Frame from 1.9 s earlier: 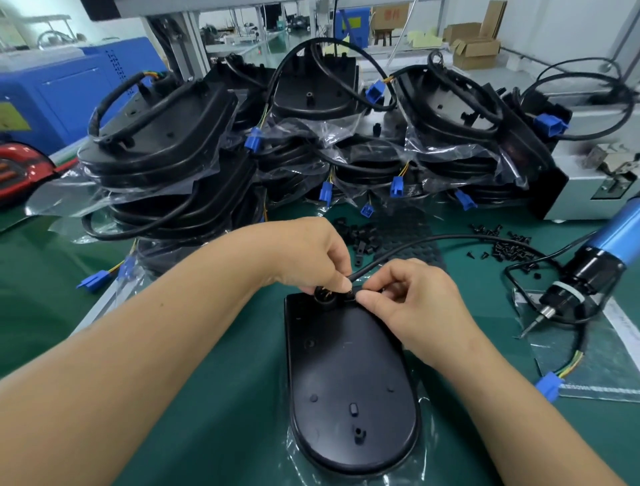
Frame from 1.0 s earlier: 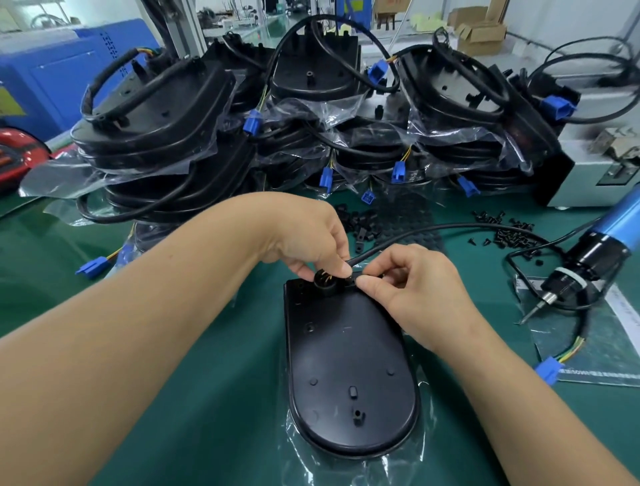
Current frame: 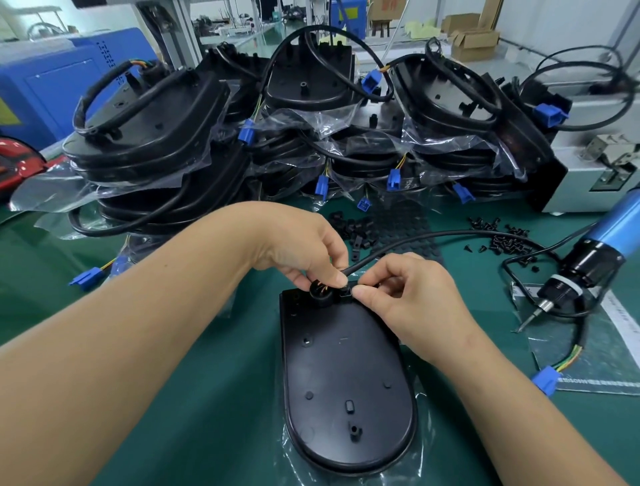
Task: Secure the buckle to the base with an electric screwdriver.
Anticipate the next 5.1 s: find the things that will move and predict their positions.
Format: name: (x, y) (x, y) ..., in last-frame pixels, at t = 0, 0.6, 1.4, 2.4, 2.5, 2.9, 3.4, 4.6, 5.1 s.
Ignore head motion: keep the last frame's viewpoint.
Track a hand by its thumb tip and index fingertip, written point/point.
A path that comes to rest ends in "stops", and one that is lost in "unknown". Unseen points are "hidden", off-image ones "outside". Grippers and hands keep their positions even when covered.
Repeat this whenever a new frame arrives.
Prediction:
black plastic base: (347, 381) (347, 380) (347, 380) (347, 380) (348, 379) (347, 379) (348, 383) (344, 376) (369, 386)
blue electric screwdriver: (594, 257) (594, 257) (594, 257) (594, 257) (594, 257) (594, 257) (594, 257) (594, 257) (623, 196)
black cable with blue connector: (498, 234) (500, 234) (507, 235) (500, 237) (501, 237) (503, 238) (500, 238) (581, 262) (581, 262)
small black buckle: (345, 292) (345, 290) (344, 290) (345, 290) (344, 289) (344, 290) (343, 290) (343, 290) (361, 296)
left hand: (345, 285)/(340, 281) (341, 282)/(338, 275) (339, 281)/(341, 275) (339, 281)/(341, 283) (339, 281)/(340, 282) (341, 280)/(340, 282) (336, 281)/(336, 283) (347, 282)/(347, 277) (364, 283)/(360, 283)
right hand: (351, 289)/(360, 291) (351, 287)/(361, 290) (350, 289)/(361, 290) (351, 288)/(361, 290) (351, 286)/(361, 289) (351, 288)/(360, 291) (349, 289)/(358, 290) outside outside/(620, 165)

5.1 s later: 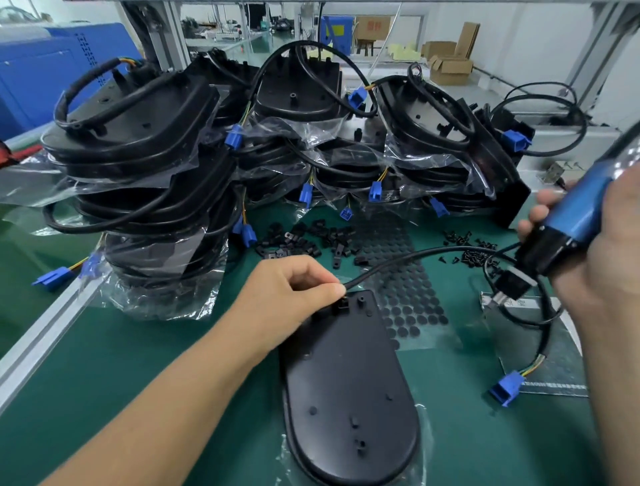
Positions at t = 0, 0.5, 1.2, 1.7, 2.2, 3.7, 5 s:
black plastic base: (348, 389) (381, 386) (382, 382) (382, 379) (380, 386) stops
blue electric screwdriver: (575, 215) (469, 135) (493, 138) (473, 139) (454, 160) (422, 148) (432, 139)
small black buckle: (342, 302) (369, 300) stops
left hand: (346, 289)/(341, 288) (370, 286)/(371, 286) (370, 285)/(372, 283) (369, 284)/(372, 281) (368, 280)/(370, 282) (373, 309)/(381, 282) (370, 308)/(375, 283)
right hand: (637, 170)/(573, 188) (434, 56)/(432, 98) (455, 96)/(453, 117) (440, 113)/(431, 127) (436, 148)/(410, 194) (389, 105)/(393, 123) (400, 122)/(390, 132)

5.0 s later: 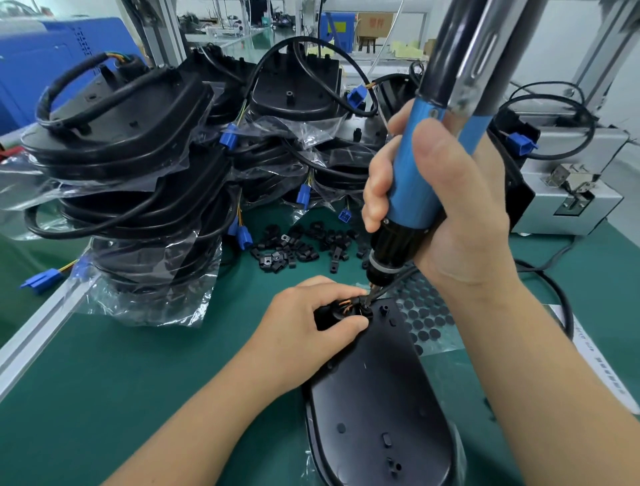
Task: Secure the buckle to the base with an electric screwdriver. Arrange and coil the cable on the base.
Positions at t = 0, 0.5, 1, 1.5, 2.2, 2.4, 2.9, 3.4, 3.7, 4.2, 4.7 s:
black plastic base: (378, 403) (351, 401) (355, 411) stops
blue electric screwdriver: (435, 145) (581, 170) (614, 238) (601, 240) stops
sheet of black round stickers: (422, 311) (422, 311) (422, 311) (419, 275) (422, 281) (423, 277) (425, 279) stops
small black buckle: (365, 310) (344, 307) (337, 303) (331, 299) (331, 299) (331, 299) hidden hidden hidden hidden hidden
left hand: (367, 317)/(373, 291) (345, 314)/(358, 290) (435, 333)/(408, 290) (439, 335)/(411, 295) (430, 303)/(415, 294) (431, 297)/(413, 293) (430, 296)/(410, 298) (430, 295)/(411, 293) (423, 308)/(422, 284) (426, 287)/(425, 287) (416, 279)/(406, 299)
right hand: (401, 126)/(390, 136) (638, 90)/(570, 132) (613, 208)/(597, 237) (432, 332)/(417, 306) (435, 307)/(428, 300) (435, 303)/(428, 299) (435, 305)/(433, 294) (434, 303)/(431, 292) (439, 302)/(441, 300) (440, 294)/(443, 295) (446, 277)/(445, 290)

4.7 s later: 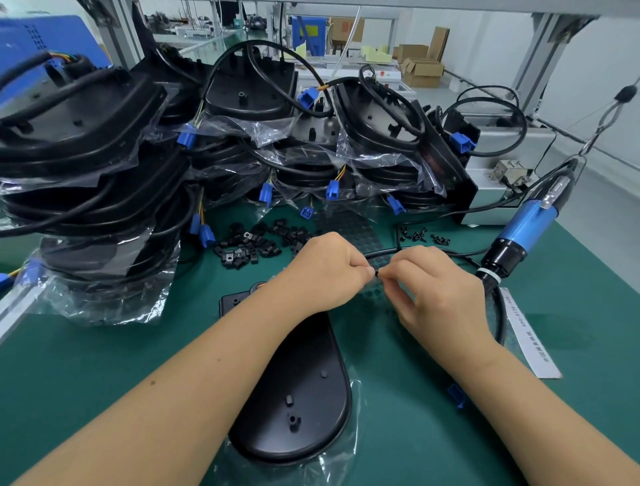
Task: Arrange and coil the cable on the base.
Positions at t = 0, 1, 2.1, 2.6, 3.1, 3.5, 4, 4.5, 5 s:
sheet of black round stickers: (372, 263) (373, 262) (373, 266) (375, 267) (374, 277) (370, 284) (376, 277) (381, 277) (378, 281)
left hand: (367, 268)/(359, 288) (365, 264)/(355, 286) (367, 280)/(379, 264) (373, 271)/(381, 270) (369, 260)/(379, 270) (365, 259)/(372, 271) (362, 258)/(368, 269) (396, 299)/(391, 261) (379, 290)/(387, 274)
right hand: (392, 265)/(392, 277) (387, 272)/(388, 277) (378, 277)/(379, 270) (380, 276)/(390, 273) (406, 261)/(394, 269) (400, 260)/(390, 267) (379, 272)/(382, 250) (385, 288)/(387, 266) (394, 288)/(389, 282)

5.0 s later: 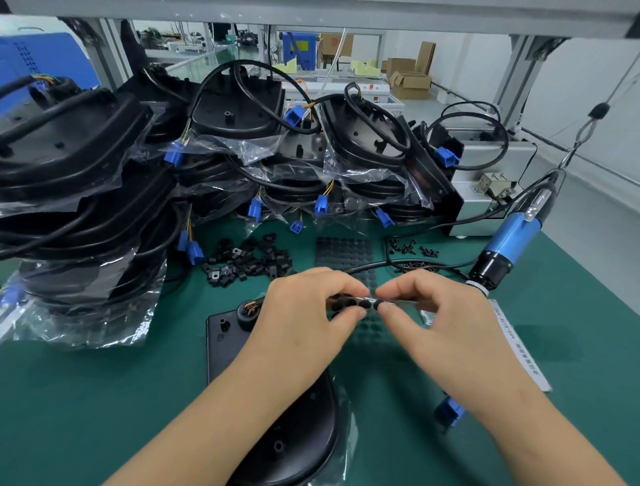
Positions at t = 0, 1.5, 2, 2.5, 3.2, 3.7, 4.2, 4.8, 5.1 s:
black plastic base: (295, 426) (295, 426) (295, 426) (295, 426) (295, 426) (295, 426) (295, 426) (277, 399) (257, 389)
black cable with blue connector: (425, 264) (425, 264) (425, 264) (425, 264) (425, 264) (425, 264) (425, 264) (428, 275) (400, 296)
sheet of black round stickers: (366, 297) (365, 297) (349, 310) stops
left hand: (366, 307)/(374, 291) (359, 283)/(366, 292) (187, 322)/(208, 310) (189, 377)/(208, 364) (192, 382)/(210, 364) (194, 380)/(211, 361) (188, 389)/(194, 341) (245, 345)/(241, 303) (257, 435)/(316, 383)
right hand: (381, 305)/(376, 299) (385, 292)/(385, 293) (281, 366)/(284, 385) (237, 347)/(239, 365) (236, 350)/(234, 365) (222, 353)/(241, 339) (348, 297)/(345, 301) (484, 337)/(478, 315) (463, 336)/(450, 355)

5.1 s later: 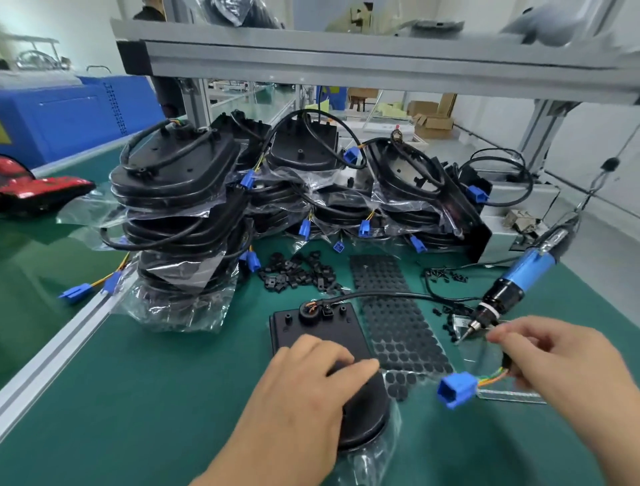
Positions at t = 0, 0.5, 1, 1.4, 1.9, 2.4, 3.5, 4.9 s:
black plastic base: (335, 346) (335, 346) (335, 346) (335, 346) (335, 346) (335, 346) (336, 366) outside
blue electric screwdriver: (523, 275) (523, 275) (549, 262) (577, 279) (578, 273) (578, 273) hidden hidden
black cable with blue connector: (445, 301) (467, 295) (489, 301) (513, 310) (434, 306) (260, 376) (323, 332) outside
left hand: (322, 408)/(373, 368) (493, 414)/(445, 366) (433, 387)/(448, 385) (358, 329)/(376, 328) (288, 232)/(301, 232) (294, 282)/(348, 223) (337, 364)/(300, 370) unknown
right hand: (498, 341)/(487, 354) (497, 352)/(491, 356) (530, 257)/(522, 273) (564, 275)/(558, 301) (456, 316)/(443, 303) (286, 387)/(280, 389) (364, 322)/(390, 351) outside

